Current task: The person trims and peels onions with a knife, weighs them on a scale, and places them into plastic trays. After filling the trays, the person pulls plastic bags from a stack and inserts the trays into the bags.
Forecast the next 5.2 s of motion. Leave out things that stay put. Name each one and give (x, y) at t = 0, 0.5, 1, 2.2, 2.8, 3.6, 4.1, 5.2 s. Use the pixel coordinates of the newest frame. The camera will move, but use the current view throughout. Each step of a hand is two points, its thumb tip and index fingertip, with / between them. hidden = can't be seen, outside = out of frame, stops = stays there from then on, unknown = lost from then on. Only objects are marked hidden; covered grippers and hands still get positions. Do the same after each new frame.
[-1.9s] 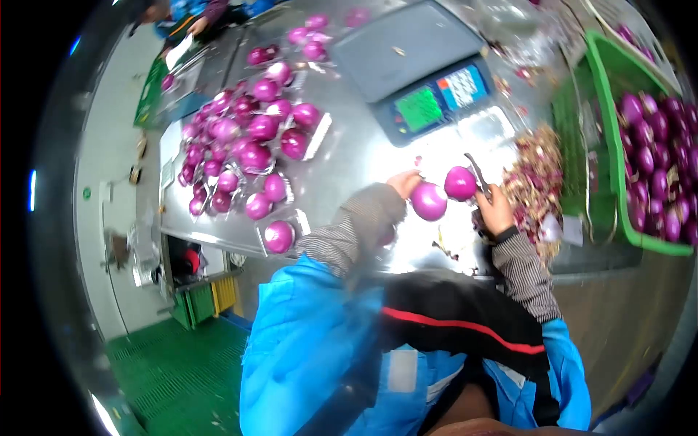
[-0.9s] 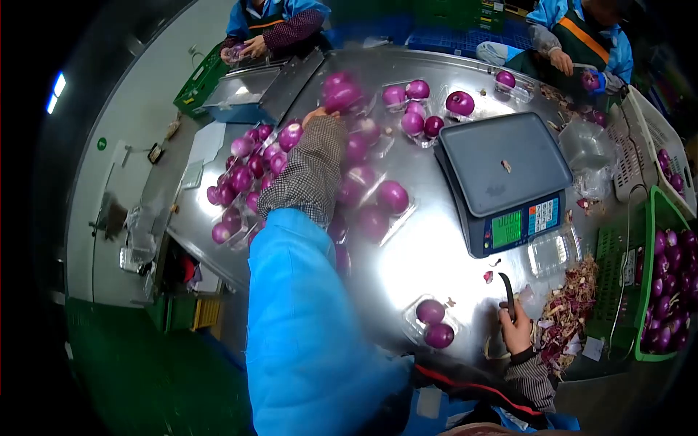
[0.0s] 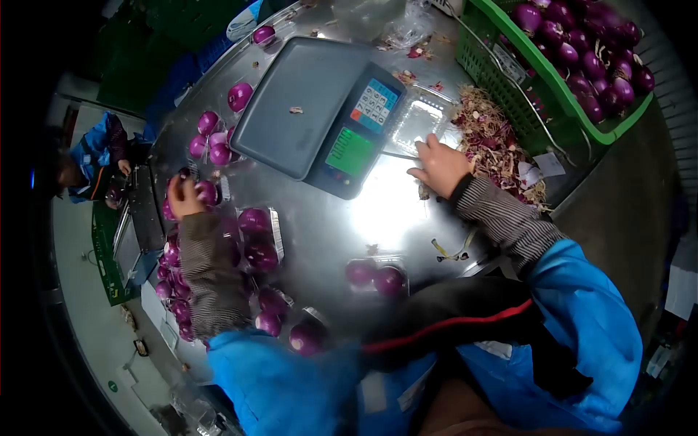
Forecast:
curved paring knife: (420, 187) (433, 176) (466, 183) (467, 258) (527, 210) (558, 198) (588, 167) (569, 180)
light purple onion: (170, 211) (185, 216) (185, 216) hidden hidden hidden hidden hidden
dark purple onion: (164, 202) (187, 195) (187, 195) hidden hidden hidden hidden hidden
clear plastic tray: (168, 209) (185, 207) (185, 207) hidden hidden hidden hidden hidden
clear plastic tray: (420, 123) (410, 153) (438, 148) (424, 227) stops
light purple onion: hidden hidden hidden hidden (548, 35) (554, 23) (613, 137) (590, 203)
left hand: (184, 182)/(177, 175) (384, 162)/(426, 165) (424, 148)/(439, 150) (388, 106)/(372, 98) (528, 38)/(533, 20) (541, 34)/(526, 3) (566, 95)/(568, 102) (564, 216)/(556, 159)
right hand: (416, 169)/(422, 151) (445, 184)/(451, 178) (477, 192)/(479, 183) (473, 251)/(478, 242) (535, 201)/(539, 196) (561, 193)/(564, 185) (594, 183)/(596, 167) (571, 209)/(576, 187)

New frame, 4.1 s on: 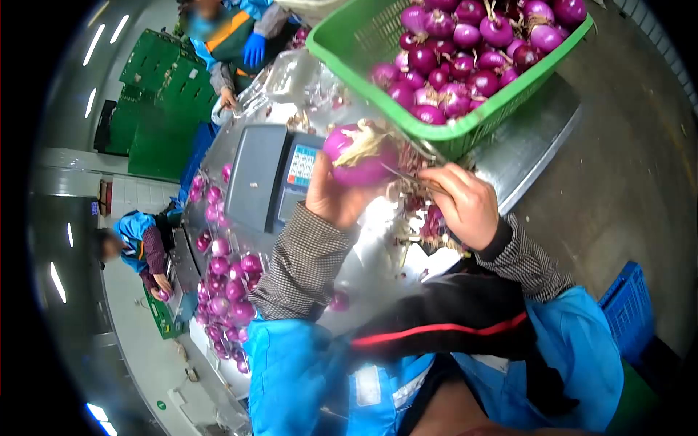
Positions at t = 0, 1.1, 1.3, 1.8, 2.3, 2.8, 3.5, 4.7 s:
curved paring knife: (412, 180) (415, 197) (425, 195) (405, 228) (433, 208) (424, 222) (412, 240) (458, 198)
light purple onion: (361, 155) (378, 215) (399, 215) (390, 228) (392, 246) (399, 242) (362, 256) (355, 248)
left hand: (305, 148)/(362, 128) (397, 238)/(347, 194) (418, 252)/(360, 186) (402, 252)/(379, 205) (400, 276)/(387, 221) (408, 268)/(386, 221) (360, 256)/(357, 237) (415, 53)/(401, 27)
right hand: (437, 191)/(427, 174) (430, 225)/(433, 200) (422, 224)/(425, 185) (432, 234)/(429, 218) (453, 213)/(447, 199) (415, 218)/(417, 207) (424, 232)/(432, 230) (467, 206)/(467, 196)

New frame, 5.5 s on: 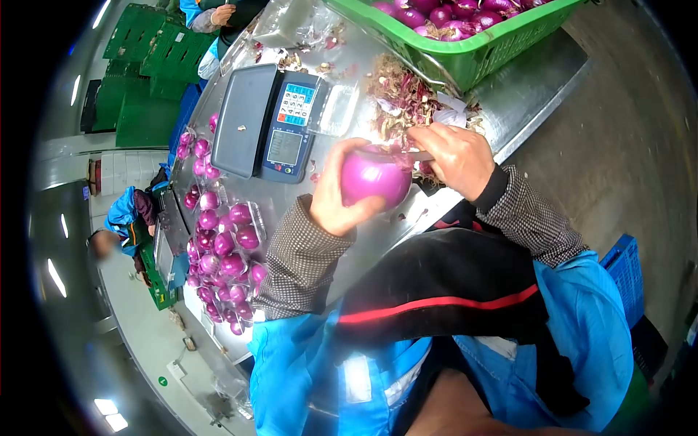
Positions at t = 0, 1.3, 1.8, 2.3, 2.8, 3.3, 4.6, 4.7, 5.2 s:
curved paring knife: (408, 156) (402, 167) (410, 145) (404, 145) (409, 126) (390, 136) (354, 138) (349, 135) (270, 176)
clear plastic tray: hidden hidden hidden hidden hidden (353, 195) (355, 189) (355, 189) (220, 226)
light purple onion: (349, 188) (349, 188) (349, 188) (349, 188) (349, 188) (349, 188) (362, 203) (361, 202) (232, 236)
dark purple onion: (376, 177) (386, 183) (384, 161) (391, 166) (383, 164) (375, 174) (341, 176) (340, 175) (202, 220)
left hand: (381, 202)/(364, 144) (382, 194)/(391, 153) (403, 185)/(373, 138) (412, 193)/(387, 141) (406, 190)/(369, 142) (348, 190)/(325, 172) (354, 217)/(349, 206) (355, 210)/(353, 202) (233, 248)/(234, 240)
right hand: (432, 153)/(415, 133) (438, 162)/(421, 143) (431, 164)/(424, 138) (414, 173)/(406, 158) (413, 150)/(409, 128) (390, 170)/(386, 152) (369, 153)/(366, 146) (365, 151)/(361, 145) (277, 195)/(275, 187)

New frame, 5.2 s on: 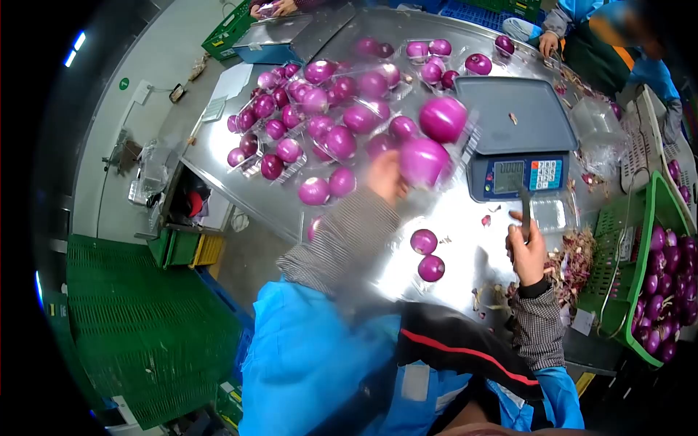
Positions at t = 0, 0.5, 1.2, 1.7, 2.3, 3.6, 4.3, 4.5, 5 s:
curved paring knife: (526, 213) (497, 227) (531, 217) hidden hidden hidden (581, 352) (619, 355) (585, 338)
clear plastic tray: (436, 144) (359, 40) (376, 50) (418, 61) (418, 61) hidden hidden hidden hidden
light purple onion: (423, 161) (359, 44) (373, 52) (414, 61) (414, 61) hidden hidden hidden hidden
dark purple onion: (443, 119) (354, 30) (384, 44) (430, 59) (430, 59) hidden hidden hidden hidden
clear plastic tray: (549, 214) (549, 214) (549, 214) (537, 225) (554, 247) (496, 279) (496, 279) (496, 279) hidden
large purple onion: hidden hidden hidden hidden hidden (611, 289) (649, 295) (653, 326) (576, 328)
left hand: (396, 158)/(403, 154) (346, 53)/(351, 53) (365, 43)/(359, 39) (514, 201)/(508, 211) (555, 221)/(551, 239) (613, 294)/(618, 279) (646, 305)/(656, 277) (648, 341)/(663, 302) (575, 338)/(586, 301)
right hand: (511, 228)/(510, 216) (487, 242)/(485, 241) (531, 232)/(543, 224) (543, 245)/(546, 244) (563, 291)/(569, 291) (566, 342)/(570, 346) (577, 357)/(581, 355) (610, 362)/(618, 348) (577, 355)/(591, 346)

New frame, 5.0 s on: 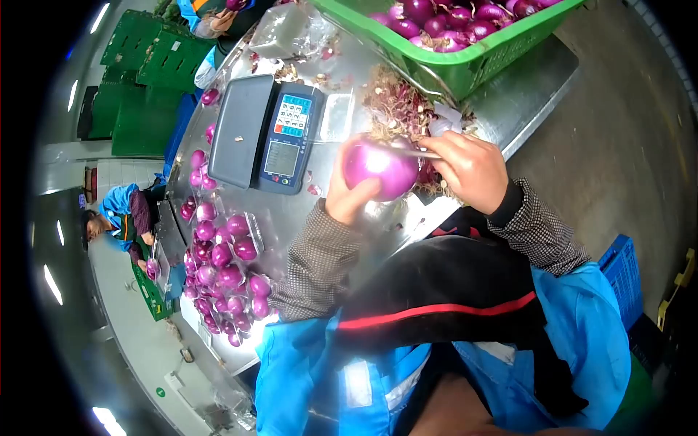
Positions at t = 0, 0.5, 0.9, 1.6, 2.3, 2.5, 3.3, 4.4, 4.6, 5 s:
curved paring knife: (406, 152) (456, 136) (457, 116) (411, 172) (410, 157) (419, 151) (390, 206) (401, 138) (404, 144) (406, 162)
large purple onion: (381, 167) (401, 198) (415, 156) (398, 184) (391, 163) (384, 162) (372, 164) (238, 158) (238, 163) (246, 158)
left hand: (375, 182)/(364, 137) (391, 219)/(400, 150) (427, 207)/(392, 126) (394, 188)/(398, 153) (417, 186)/(371, 136) (413, 184)/(363, 135) (394, 180)/(350, 143) (213, 162)/(206, 173) (242, 156)/(216, 162) (257, 163)/(229, 154)
right hand: (435, 164)/(425, 141) (478, 149)/(471, 132) (453, 144)/(430, 153) (447, 165)/(434, 142) (436, 167)/(432, 143) (442, 165)/(440, 143) (397, 208)/(403, 207) (411, 148)/(408, 132) (413, 153)/(410, 141) (413, 168)/(413, 162)

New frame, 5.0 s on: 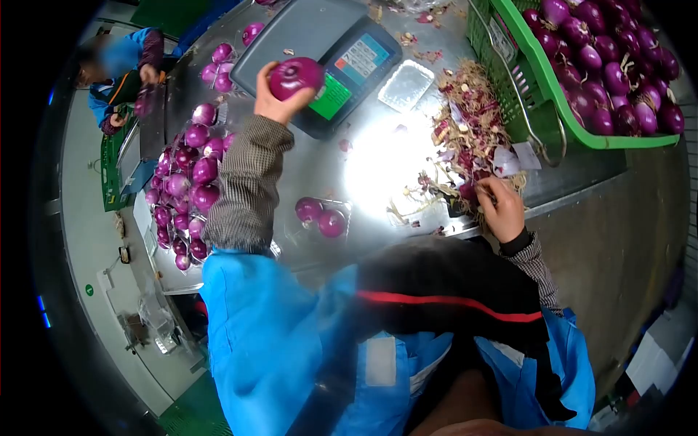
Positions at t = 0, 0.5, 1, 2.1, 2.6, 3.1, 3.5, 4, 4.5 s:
curved paring knife: (476, 181) (447, 175) (411, 147) (368, 157) (378, 150) (409, 160) (465, 189) (505, 180) (523, 176)
clear plastic tray: (376, 174) (376, 174) (408, 198) (231, 106) (220, 107) (220, 107) (220, 107) hidden hidden
large purple onion: (297, 80) (406, 186) (396, 179) (228, 102) (218, 106) (218, 106) (218, 106) hidden hidden
clear plastic tray: (406, 86) (406, 86) (406, 86) (406, 86) (406, 86) (407, 85) (401, 128) (458, 132) hidden
left hand: (312, 93)/(278, 64) (401, 205)/(388, 165) (383, 208)/(384, 197) (247, 112)/(246, 111) (237, 108)/(234, 108) (416, 110)/(407, 88) (397, 156)/(393, 135) (585, 50)/(591, 30) (613, 90)/(632, 93)
right hand: (480, 190)/(483, 185) (448, 191)/(451, 183) (416, 168)/(420, 165) (370, 172)/(370, 167) (380, 163)/(380, 159) (411, 173)/(409, 168) (465, 193)/(465, 189) (509, 190)/(508, 183) (530, 192)/(531, 185)

